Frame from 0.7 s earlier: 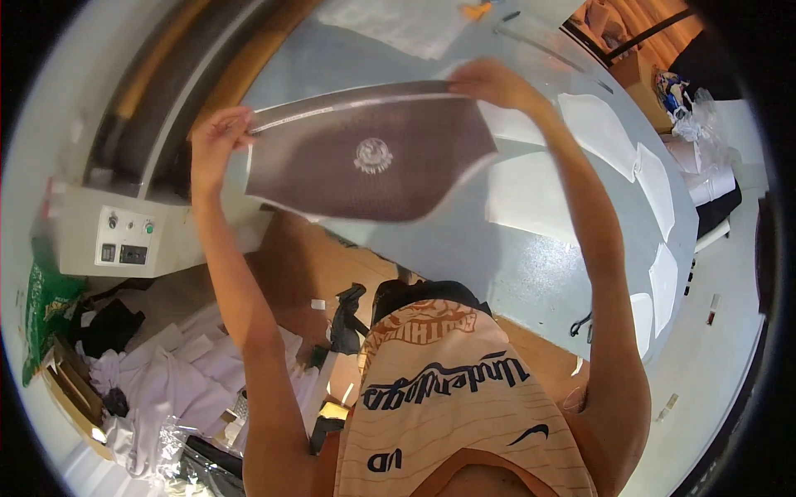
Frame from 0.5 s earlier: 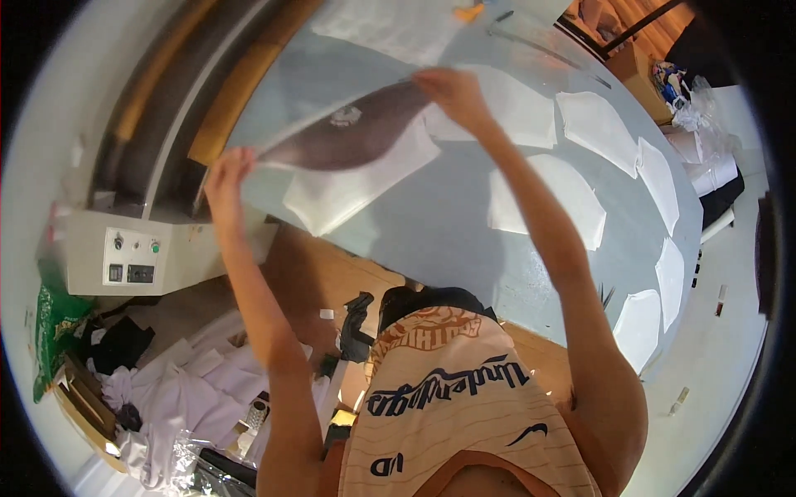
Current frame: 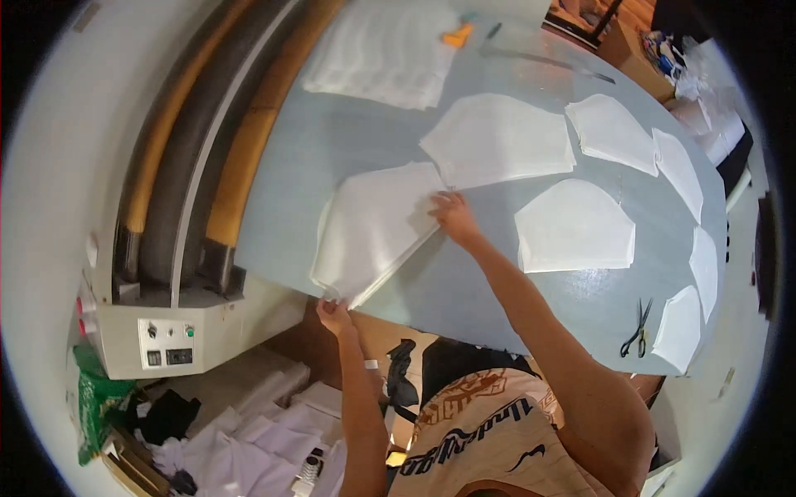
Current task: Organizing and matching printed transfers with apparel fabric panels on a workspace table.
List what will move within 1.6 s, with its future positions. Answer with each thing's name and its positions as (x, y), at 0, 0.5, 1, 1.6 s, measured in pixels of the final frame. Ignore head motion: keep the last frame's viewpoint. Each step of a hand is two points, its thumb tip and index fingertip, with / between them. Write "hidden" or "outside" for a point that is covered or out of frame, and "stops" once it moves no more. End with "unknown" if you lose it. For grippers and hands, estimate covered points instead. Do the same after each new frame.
white sleeve-shaped panel: (575, 229) (575, 229) (571, 230) (632, 259)
left hand: (339, 298)/(323, 293) (348, 296)/(344, 292) (495, 269)/(485, 262) (600, 294)/(599, 264)
right hand: (440, 220)/(430, 213) (521, 230)/(532, 222) (613, 255)/(621, 258) (639, 269)/(644, 257)

